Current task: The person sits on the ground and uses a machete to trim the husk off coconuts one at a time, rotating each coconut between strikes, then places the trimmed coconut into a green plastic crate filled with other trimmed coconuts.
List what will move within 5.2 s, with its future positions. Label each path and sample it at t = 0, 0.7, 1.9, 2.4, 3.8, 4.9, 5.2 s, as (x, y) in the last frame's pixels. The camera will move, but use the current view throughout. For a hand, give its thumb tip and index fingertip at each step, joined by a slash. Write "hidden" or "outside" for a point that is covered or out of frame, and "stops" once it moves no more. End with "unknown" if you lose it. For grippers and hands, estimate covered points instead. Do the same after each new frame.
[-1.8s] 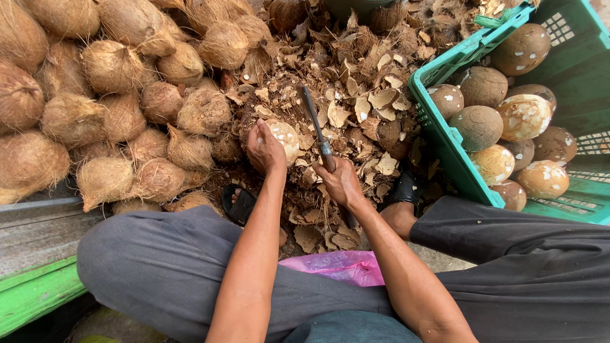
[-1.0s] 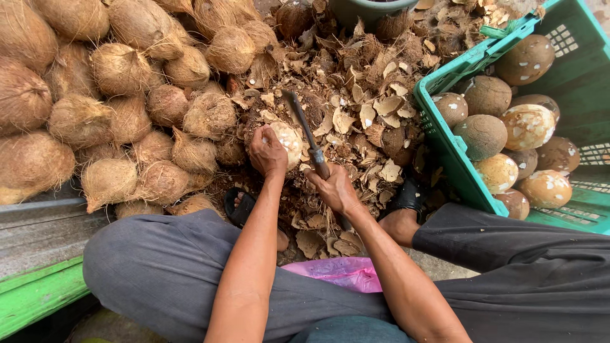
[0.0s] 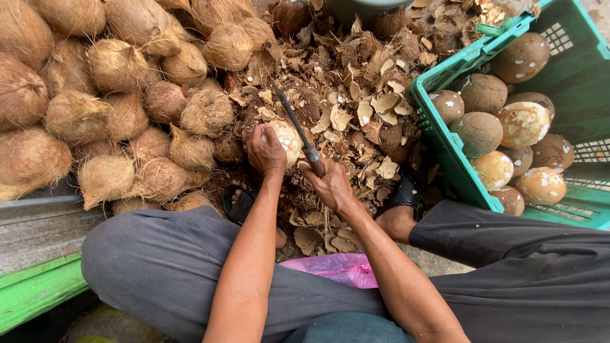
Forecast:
left hand: (268, 127)/(271, 132) (264, 128)/(269, 133) (294, 143)/(255, 117) (267, 127)/(260, 130) (275, 129)/(262, 132) stops
right hand: (305, 168)/(320, 180) (315, 180)/(317, 188) (305, 174)/(319, 183) (311, 164)/(325, 176) (318, 175)/(327, 185) stops

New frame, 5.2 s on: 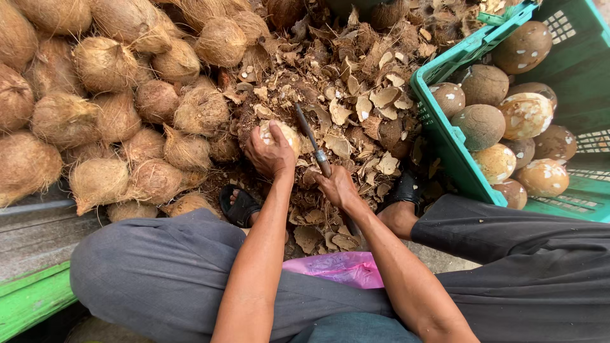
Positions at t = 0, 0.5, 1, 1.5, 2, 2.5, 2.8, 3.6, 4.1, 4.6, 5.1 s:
machete with dark handle: (319, 155) (316, 157) (323, 148) (303, 161) (320, 157) (318, 142) (318, 139) (325, 141) (319, 148) (320, 143) (313, 158)
left hand: (274, 125)/(260, 128) (274, 124)/(261, 127) (271, 126)/(254, 127) (268, 124)/(256, 130) (273, 122)/(260, 123) (276, 121)/(255, 124) (271, 120)/(260, 123) (269, 123)/(263, 127) (269, 127)/(263, 129) (269, 126)/(262, 129) (270, 122)/(249, 118)
right hand: (314, 174)/(327, 182) (315, 176)/(324, 185) (316, 166)/(331, 177) (301, 175)/(311, 184) (315, 181)/(331, 180) (308, 161)/(323, 170) (305, 157)/(320, 167) (313, 161)/(326, 175) (312, 169)/(325, 181) (310, 164)/(329, 178) (307, 175)/(321, 186)

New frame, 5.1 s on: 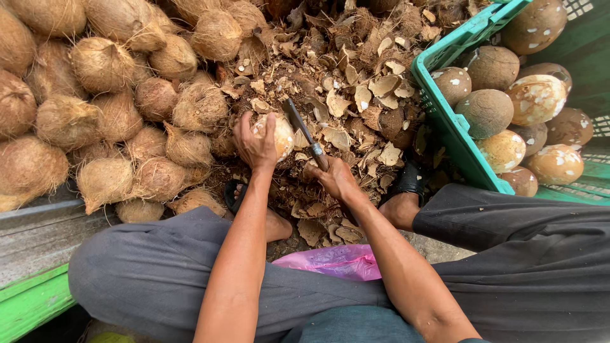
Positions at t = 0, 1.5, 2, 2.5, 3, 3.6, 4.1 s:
pale partly shelled coconut: (273, 136) (282, 129) (284, 128) (283, 134) (284, 131) (290, 130) (288, 128)
machete with dark handle: (315, 150) (325, 148) (329, 138) (325, 141) (319, 150) (315, 155) (321, 146)
left hand: (271, 115)/(250, 111) (266, 109)/(274, 118) (271, 107)/(271, 112) (266, 111)/(276, 125) (259, 109)/(263, 123) (262, 111)/(273, 122) (261, 110)/(272, 124)
right hand: (310, 167)/(324, 177) (325, 160)/(335, 168) (327, 157)/(335, 162) (322, 155)/(333, 165) (324, 163)/(331, 169) (324, 162)/(333, 171) (323, 159)/(337, 169)

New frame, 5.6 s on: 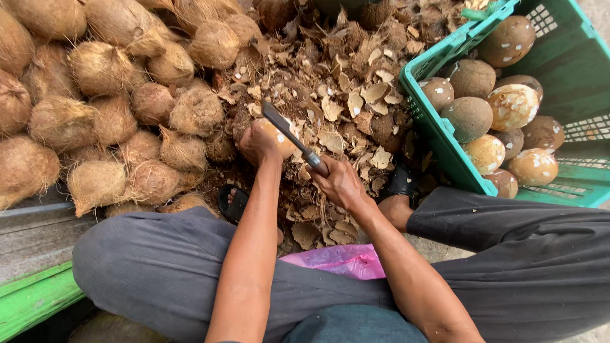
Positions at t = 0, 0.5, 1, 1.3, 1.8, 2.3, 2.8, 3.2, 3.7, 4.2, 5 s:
machete with dark handle: (311, 157) (320, 152) (316, 151) (307, 156) (311, 158) (319, 156) (319, 149) (320, 148) (310, 157) (317, 147) (313, 157)
left hand: (255, 120)/(263, 133) (257, 122)/(261, 131) (262, 120)/(259, 130) (248, 123)/(252, 126) (262, 120)/(266, 122) (265, 120)/(267, 123) (268, 118)/(266, 124) (267, 121)/(268, 126) (262, 125)/(267, 127) (259, 123)/(261, 126) (267, 125)/(271, 127)
right hand: (311, 170)/(323, 177) (321, 164)/(329, 178) (311, 169)/(326, 181) (308, 170)/(310, 175) (313, 173)/(320, 182) (312, 170)/(327, 183) (313, 166)/(322, 179) (314, 164)/(329, 177) (308, 171)/(318, 182) (311, 160)/(323, 174) (311, 169)/(320, 181)

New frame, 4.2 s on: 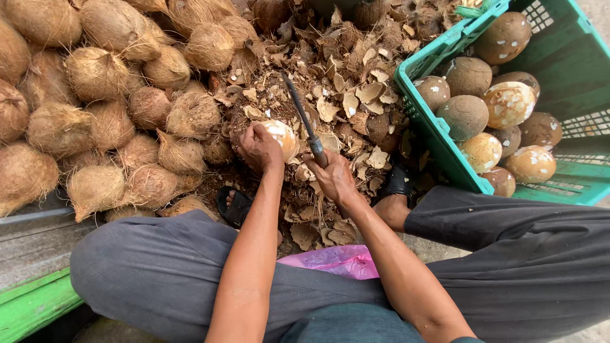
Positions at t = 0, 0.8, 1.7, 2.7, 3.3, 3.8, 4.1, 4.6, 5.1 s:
pale partly shelled coconut: (277, 142) (281, 141) (252, 143) (259, 143) (260, 142) (261, 143) (263, 143) (267, 141) (270, 143)
machete with dark handle: (315, 145) (311, 155) (303, 137) (292, 158) (303, 150) (293, 148) (303, 145) (307, 154) (311, 147)
left hand: (257, 122)/(259, 125) (265, 124)/(269, 126) (265, 140)/(239, 124) (245, 119)/(253, 134) (249, 119)/(247, 122) (254, 123)/(253, 127) (262, 127)/(258, 123) (260, 120)/(262, 124) (262, 121)/(262, 123)
right hand: (309, 159)/(322, 172) (309, 167)/(319, 180) (296, 154)/(306, 160) (298, 174)/(303, 174) (297, 164)/(308, 176) (295, 163)/(302, 169) (298, 159)/(312, 171) (303, 166)/(313, 176) (305, 160)/(317, 173)

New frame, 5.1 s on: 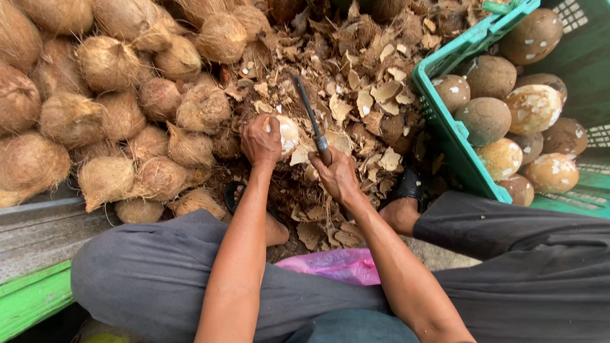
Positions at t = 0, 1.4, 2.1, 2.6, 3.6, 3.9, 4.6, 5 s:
left hand: (271, 113)/(271, 116) (273, 117)/(274, 120) (280, 114)/(266, 121) (285, 116)/(268, 118) (290, 127)/(272, 119) (270, 112)/(268, 116) stops
right hand: (313, 155)/(325, 169) (312, 159)/(321, 170) (308, 164)/(325, 173) (307, 161)/(327, 171) (314, 158)/(329, 170) (313, 161)/(328, 171) (322, 162)/(332, 172) (325, 163)/(325, 170)

